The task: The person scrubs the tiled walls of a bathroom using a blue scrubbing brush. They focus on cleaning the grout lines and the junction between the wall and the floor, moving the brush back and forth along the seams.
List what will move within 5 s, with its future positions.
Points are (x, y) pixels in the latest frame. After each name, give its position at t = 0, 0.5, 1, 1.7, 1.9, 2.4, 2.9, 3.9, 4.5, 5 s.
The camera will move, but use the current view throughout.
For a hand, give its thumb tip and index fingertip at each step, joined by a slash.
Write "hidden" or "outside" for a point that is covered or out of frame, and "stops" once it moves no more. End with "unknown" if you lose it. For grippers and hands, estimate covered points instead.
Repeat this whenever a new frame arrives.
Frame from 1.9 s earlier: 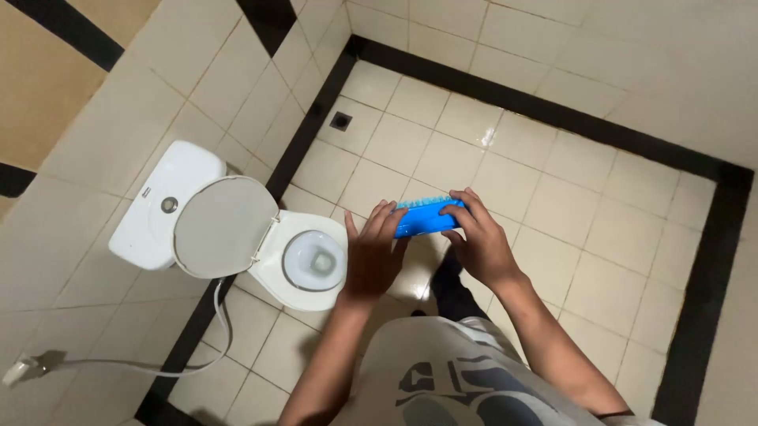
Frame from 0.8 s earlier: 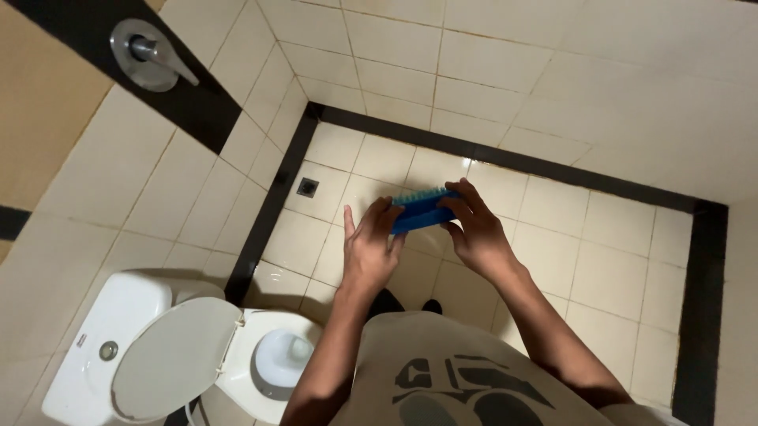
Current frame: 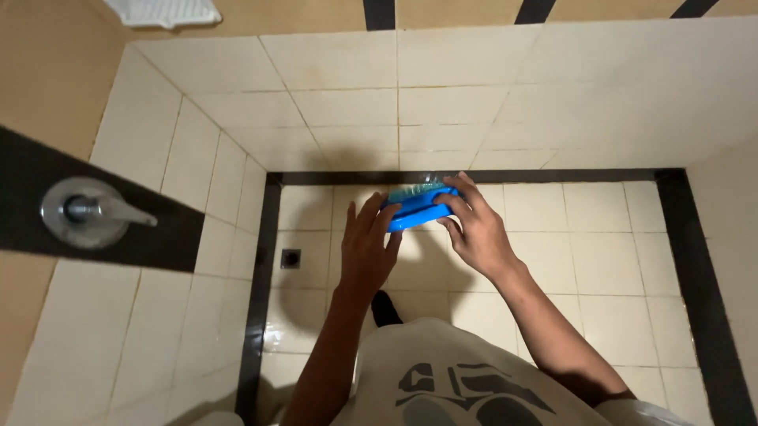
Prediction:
blue scrubbing brush: (420, 205) (395, 160) (445, 105) (480, 63) (465, 55) (455, 55) (458, 83) (445, 125) (411, 128) (425, 127)
left hand: (398, 226)/(395, 204) (372, 183)/(371, 157) (419, 130)/(423, 99) (453, 91)/(461, 53) (437, 83)/(447, 45) (430, 87)/(438, 47) (436, 99)/(439, 74) (428, 132)/(432, 119) (396, 140)/(395, 127) (408, 137)/(410, 124)
right hand: (440, 218)/(439, 202) (413, 174)/(411, 156) (463, 124)/(459, 104) (497, 81)/(495, 60) (486, 70)/(480, 48) (473, 71)/(469, 51) (473, 99)/(469, 79) (462, 133)/(455, 121) (425, 135)/(419, 124) (441, 135)/(434, 123)

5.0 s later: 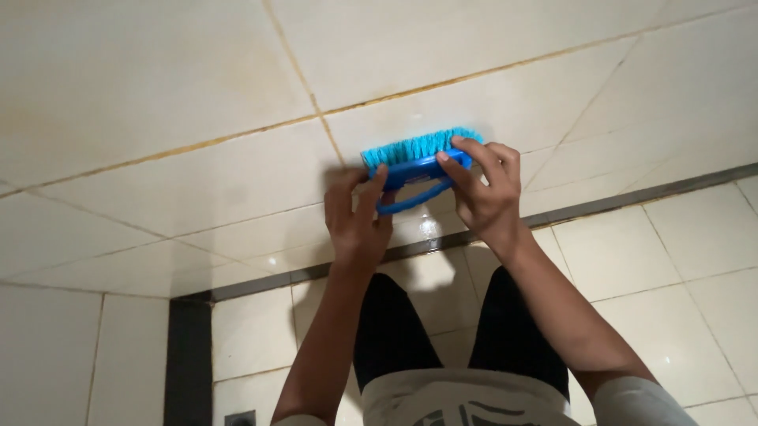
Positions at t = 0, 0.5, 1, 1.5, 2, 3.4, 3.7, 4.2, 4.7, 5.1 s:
blue scrubbing brush: (418, 166) (443, 165) (438, 162) (460, 150) (465, 161) (457, 160) (450, 163) (439, 173) (413, 178) (439, 173)
left hand: (387, 193)/(383, 168) (406, 191)/(408, 164) (403, 189)/(407, 165) (424, 177)/(425, 153) (435, 190)/(432, 164) (423, 192)/(424, 161) (419, 193)/(418, 165) (405, 204)/(405, 176) (383, 207)/(374, 181) (409, 206)/(404, 177)
right hand: (454, 174)/(438, 153) (465, 172)/(464, 153) (466, 165)/(460, 151) (499, 164)/(491, 141) (489, 184)/(490, 156) (481, 176)/(482, 160) (476, 181)/(474, 165) (467, 189)/(463, 175) (442, 191)/(432, 180) (468, 186)/(462, 174)

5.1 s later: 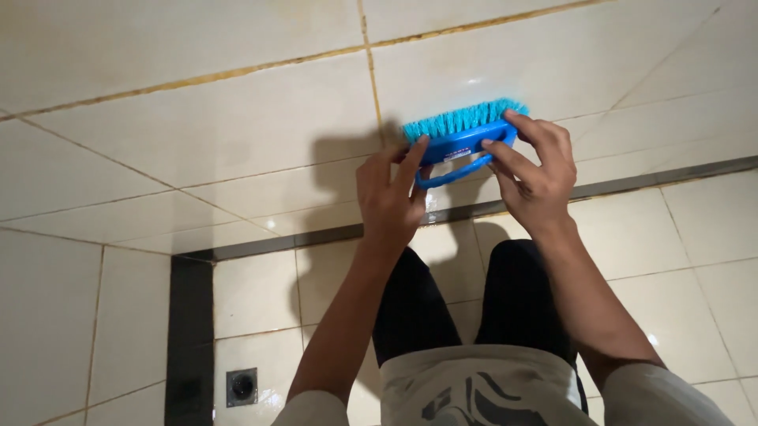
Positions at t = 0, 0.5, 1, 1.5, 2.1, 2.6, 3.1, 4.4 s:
blue scrubbing brush: (462, 140) (473, 138) (512, 108) outside hidden hidden hidden hidden
left hand: (426, 173)/(425, 141) (433, 172)/(436, 136) (471, 151)/(472, 107) (642, 88)/outside unknown
right hand: (490, 156)/(486, 141) (499, 155)/(497, 141) (538, 130)/(543, 105) outside unknown

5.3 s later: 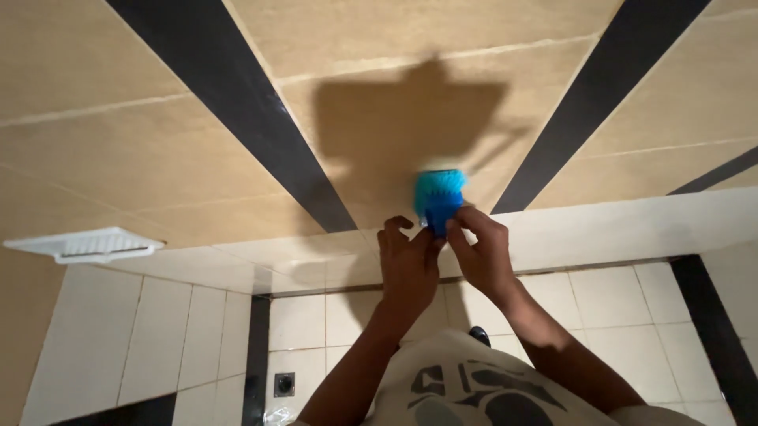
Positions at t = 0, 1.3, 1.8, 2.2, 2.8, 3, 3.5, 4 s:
blue scrubbing brush: (439, 201) (438, 220) (439, 222) (447, 208) (443, 216) (442, 214) (448, 195) (451, 207)
left hand: (438, 242)/(438, 233) (440, 252)/(444, 246) (441, 253)/(446, 249) (449, 242)/(454, 242) (445, 246)/(448, 247) (443, 246)/(447, 246) (450, 232)/(453, 224) (451, 251)/(441, 237)
right hand: (450, 223)/(452, 222) (448, 242)/(444, 232) (450, 242)/(446, 234) (458, 230)/(453, 226) (453, 235)/(447, 231) (452, 232)/(447, 230) (461, 213)/(454, 210) (468, 218)/(460, 215)

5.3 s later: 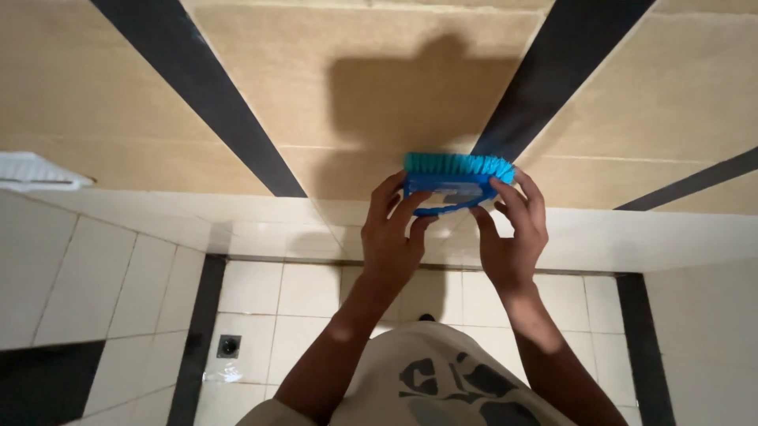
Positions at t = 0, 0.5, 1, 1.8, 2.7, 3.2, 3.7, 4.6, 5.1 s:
blue scrubbing brush: (455, 182) (460, 184) (429, 188) (368, 189) (418, 187) (476, 190) (513, 173) (429, 155) (421, 158)
left hand: (432, 217)/(427, 192) (436, 217)/(424, 186) (410, 224)/(378, 175) (349, 223)/(316, 174) (403, 221)/(399, 188) (458, 227)/(461, 190) (488, 217)/(500, 173) (405, 192)/(405, 151) (402, 199)/(399, 159)
right hand: (475, 206)/(491, 178) (479, 208)/(496, 182) (449, 212)/(465, 186) (390, 213)/(408, 183) (425, 221)/(433, 191) (484, 222)/(493, 190) (519, 206)/(535, 171) (438, 193)/(450, 152) (440, 195)/(438, 161)

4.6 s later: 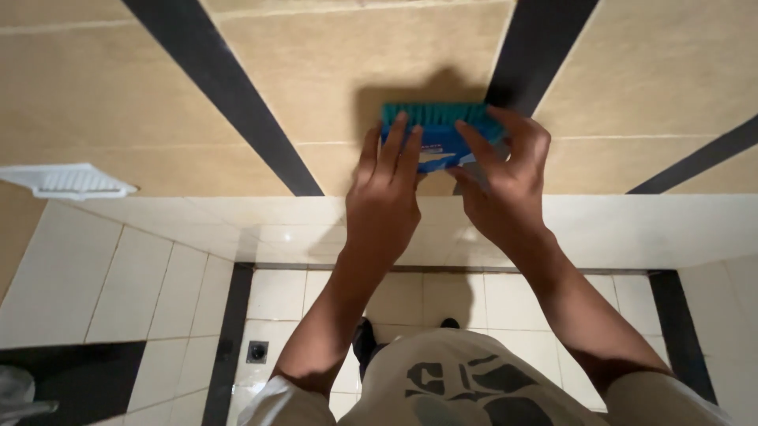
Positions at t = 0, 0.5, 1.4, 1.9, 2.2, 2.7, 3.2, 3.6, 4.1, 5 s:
blue scrubbing brush: (441, 135) (433, 139) (467, 155) (421, 162) (418, 160) (436, 156) (431, 159) (413, 167) (377, 165) (383, 165)
left hand: (420, 172)/(417, 131) (417, 180)/(413, 140) (451, 195)/(452, 152) (409, 197)/(402, 159) (407, 201)/(406, 159) (421, 190)/(428, 153) (414, 193)/(420, 156) (399, 198)/(394, 163) (363, 199)/(359, 163) (370, 199)/(368, 161)
right hand: (451, 172)/(460, 131) (454, 175)/(449, 142) (482, 189)/(482, 151) (440, 192)/(432, 155) (440, 189)/(426, 156) (457, 188)/(453, 153) (451, 189)/(447, 152) (436, 195)/(425, 160) (399, 192)/(385, 158) (408, 194)/(392, 158)

